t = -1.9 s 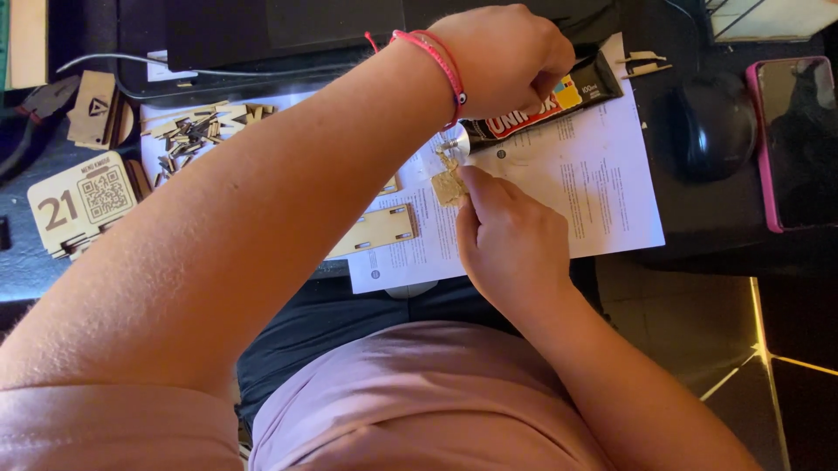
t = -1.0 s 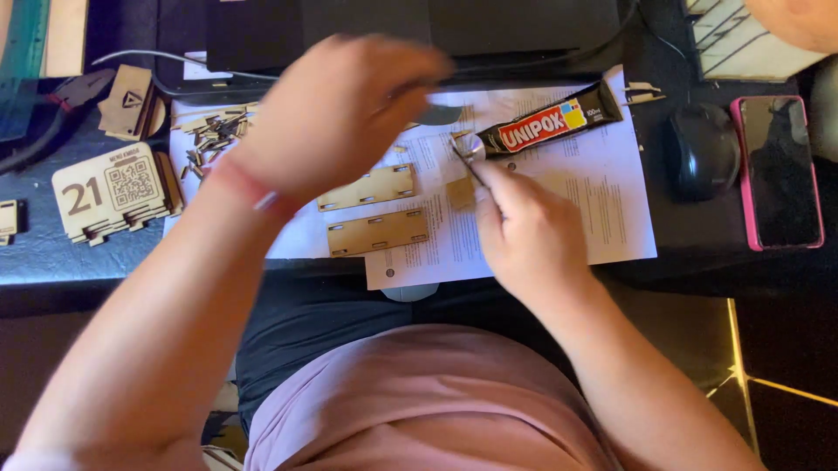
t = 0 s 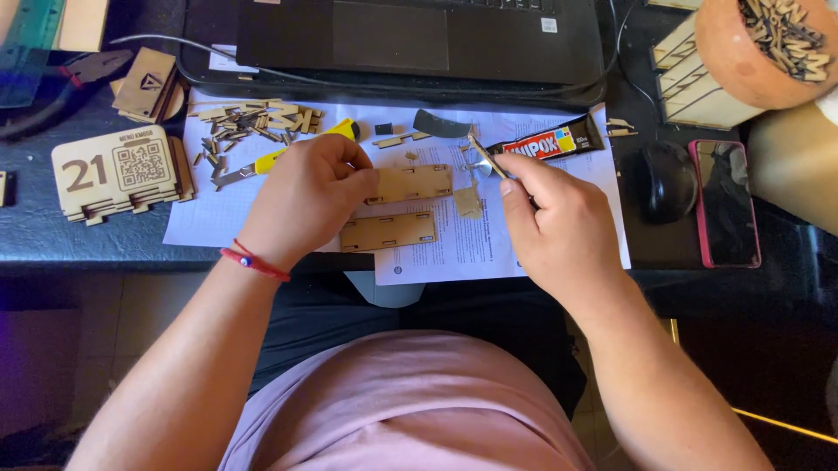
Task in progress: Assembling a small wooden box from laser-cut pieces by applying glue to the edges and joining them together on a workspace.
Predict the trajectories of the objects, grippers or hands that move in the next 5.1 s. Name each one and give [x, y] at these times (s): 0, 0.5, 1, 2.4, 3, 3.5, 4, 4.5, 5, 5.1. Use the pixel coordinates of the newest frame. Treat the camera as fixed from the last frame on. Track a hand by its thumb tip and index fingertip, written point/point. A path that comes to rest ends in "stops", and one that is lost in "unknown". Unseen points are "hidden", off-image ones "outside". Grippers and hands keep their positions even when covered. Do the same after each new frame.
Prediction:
slotted wooden panel: [406, 183] [402, 183] [414, 191] [353, 169] [355, 169] [356, 172] [363, 173] [396, 184] [402, 189] [397, 192]
thin wooden glue applicator stick: [490, 158] [488, 165] [451, 188] [480, 188] [475, 187] [477, 186] [483, 162] [489, 131] [517, 104] [523, 98]
left hand: [366, 177]/[368, 186] [363, 170]/[369, 182] [373, 200]/[382, 196] [307, 199]/[307, 195] [309, 196]/[312, 192] [309, 197]/[312, 192] [312, 199]/[318, 196] [349, 210]/[345, 216] [358, 217]/[354, 223] [350, 220]/[346, 227]
right hand: [510, 184]/[497, 157] [507, 189]/[496, 163] [477, 214]/[459, 193] [493, 205]/[483, 206] [493, 204]/[477, 199] [495, 202]/[478, 197] [502, 184]/[484, 181] [515, 165]/[500, 156] outside outside

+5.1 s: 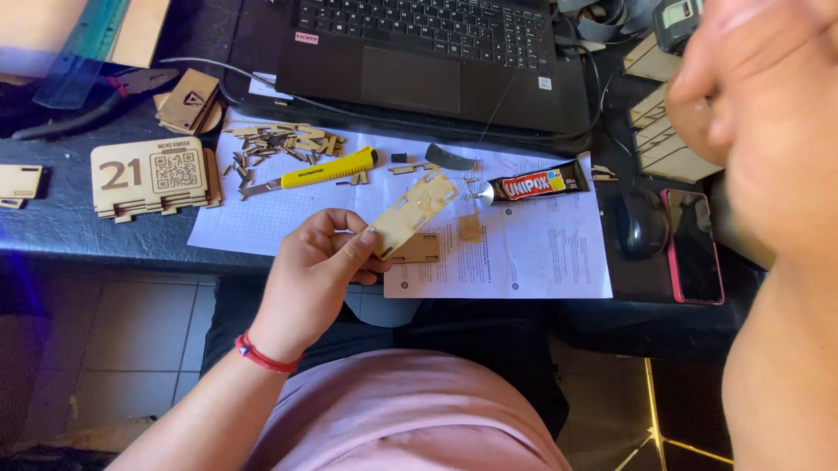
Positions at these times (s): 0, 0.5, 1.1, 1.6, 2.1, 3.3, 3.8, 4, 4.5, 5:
slotted wooden panel: [411, 213] [399, 210] [418, 230] [385, 222] [421, 206] [447, 225] [451, 228] stops
thin wooden glue applicator stick: [535, 139] [562, 117] [579, 101] [528, 138] [527, 138] [489, 210] [458, 237] [459, 249] [467, 250] [459, 269]
left hand: [371, 233]/[366, 240] [352, 231]/[343, 234] [380, 243]/[375, 248] [345, 237]/[341, 242] [389, 219]/[380, 227] [406, 256]/[404, 257] [408, 265]/[405, 262] [408, 267]/[405, 264] [415, 274]/[409, 271] [414, 279]/[410, 271]
right hand: outside/[688, 76] [580, 154]/[579, 129] [599, 141]/[594, 119] [549, 166]/[540, 148] [552, 170]/[545, 148] [517, 227]/[508, 211] [492, 255]/[484, 239] [491, 260]/[482, 250] [499, 263]/[487, 250] [486, 276]/[480, 269]

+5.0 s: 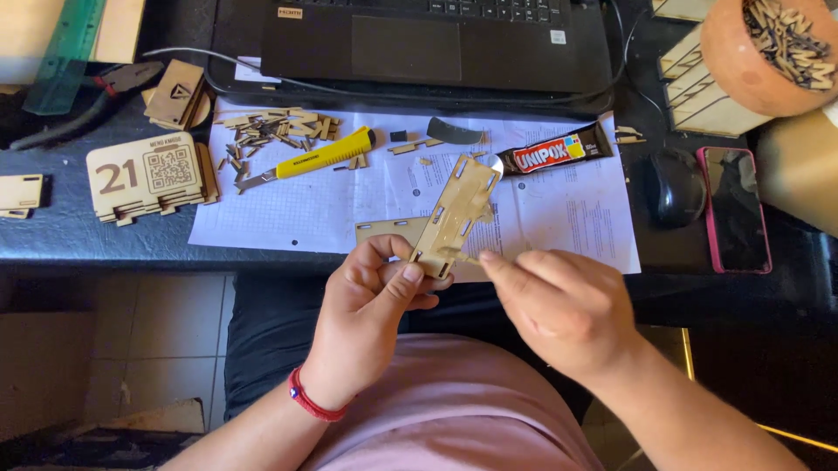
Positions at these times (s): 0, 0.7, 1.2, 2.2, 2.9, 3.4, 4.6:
slotted wooden panel: [454, 217] [456, 236] [459, 238] [459, 253] [458, 264] [462, 270] [457, 289]
thin wooden glue applicator stick: [462, 256] [497, 225] [496, 218] [527, 241] [527, 244] [535, 262] [541, 277]
left hand: [416, 268]/[412, 260] [410, 278]/[407, 266] [413, 282]/[411, 270] [413, 287]/[410, 282] [411, 289]/[411, 286] [413, 289]/[414, 285] [400, 286]/[402, 288]
right hand: [493, 262]/[484, 255] [530, 233]/[519, 232] [530, 236]/[519, 230] [568, 235]/[552, 237] [567, 238]/[552, 242] [574, 254]/[563, 254] [590, 252]/[564, 257]

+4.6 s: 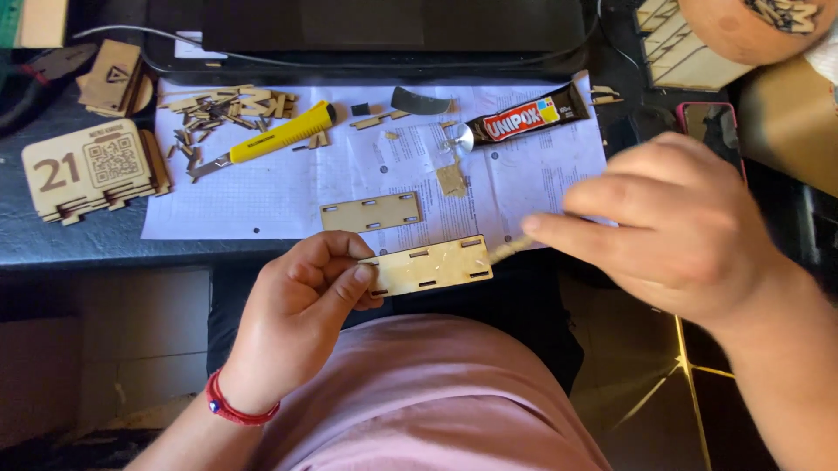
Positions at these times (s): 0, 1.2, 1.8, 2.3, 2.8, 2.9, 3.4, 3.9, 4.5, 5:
slotted wooden panel: [427, 267] [426, 232] [437, 233] [446, 225] [447, 217] [448, 220] [450, 220] [450, 225] stops
thin wooden glue applicator stick: [508, 249] [484, 223] [476, 225] [449, 236] [439, 249] [437, 252] [432, 266] [483, 234] [469, 256] [465, 273]
left hand: [367, 268]/[370, 269] [374, 263]/[372, 260] [386, 271]/[385, 264] [397, 275]/[398, 260] [404, 277]/[401, 261] [405, 277]/[403, 260] [404, 276]/[404, 264] [402, 275]/[402, 263] [398, 275]/[400, 263] [398, 273]/[396, 268]
right hand: [557, 218]/[531, 226] [517, 247]/[519, 235] [500, 258]/[501, 245] [476, 265]/[474, 248] [474, 267]/[468, 254] [473, 266]/[466, 257] [476, 274]/[469, 263] [511, 250]/[509, 249] [509, 256]/[498, 254] [513, 274]/[502, 267]

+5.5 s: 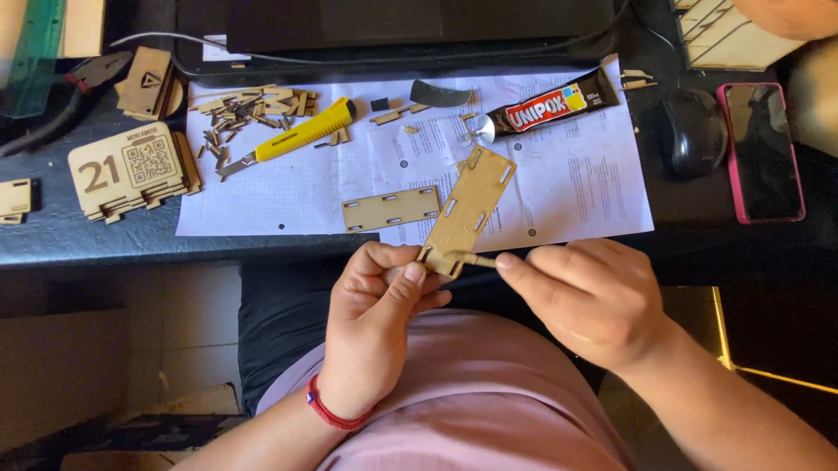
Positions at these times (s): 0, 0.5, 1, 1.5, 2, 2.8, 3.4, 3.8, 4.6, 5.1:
slotted wooden panel: [466, 212] [460, 201] [456, 200] [458, 199] [463, 202] [479, 219] [480, 222] [481, 224] [470, 204] [461, 200]
thin wooden glue applicator stick: [473, 259] [472, 259] [465, 260] [467, 259] [473, 267] [534, 193] [481, 211] [483, 222] [454, 267] [456, 268]
left hand: [418, 270]/[417, 263] [422, 270]/[417, 262] [419, 269]/[416, 263] [419, 268]/[417, 262] [422, 269]/[420, 263] [429, 273]/[431, 272] [431, 275]/[434, 274] [430, 274]/[434, 274] [428, 269]/[429, 260] [431, 268]/[429, 261]
right hand: [512, 259]/[505, 261] [508, 258]/[501, 259] [506, 269]/[499, 251] [509, 265]/[503, 251] [519, 259]/[509, 255] [571, 193]/[573, 195] [524, 212]/[515, 211] [530, 223]/[521, 218] [501, 273]/[483, 265] [503, 273]/[490, 265]

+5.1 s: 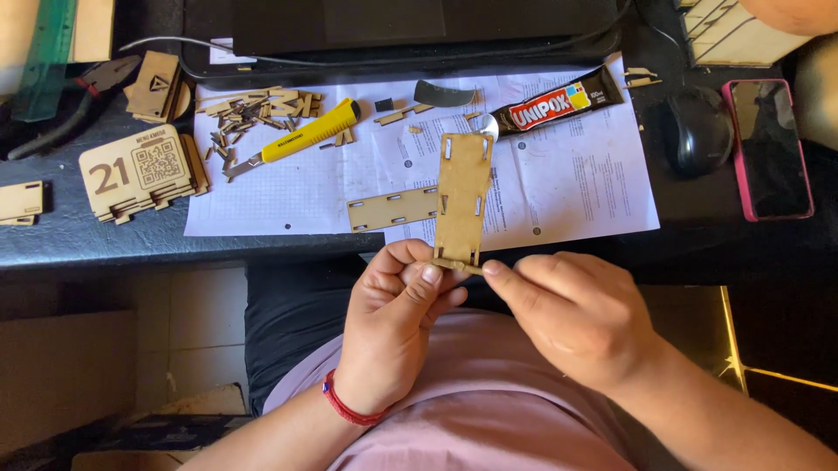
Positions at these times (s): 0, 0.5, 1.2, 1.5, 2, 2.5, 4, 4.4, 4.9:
slotted wooden panel: [463, 199] [458, 194] [474, 199] [479, 205] [484, 214] [486, 215] [397, 150] [388, 59] [356, 222]
thin wooden glue applicator stick: [460, 267] [466, 262] [467, 264] [464, 272] [452, 273] [445, 269] [497, 195] [509, 202] [478, 245]
left hand: [435, 267]/[433, 261] [435, 269]/[430, 259] [446, 280]/[442, 262] [452, 284]/[433, 258] [457, 287]/[424, 258] [468, 285]/[419, 250] [370, 127]/[398, 131] [384, 88]/[400, 27] [340, 246]/[352, 174]
right hand: [506, 271]/[493, 263] [510, 268]/[497, 262] [519, 260]/[501, 258] [514, 268]/[499, 266] [502, 275]/[490, 268] [496, 270]/[483, 267] [518, 197]/[510, 197] [537, 210]/[533, 205] [512, 249]/[512, 237]

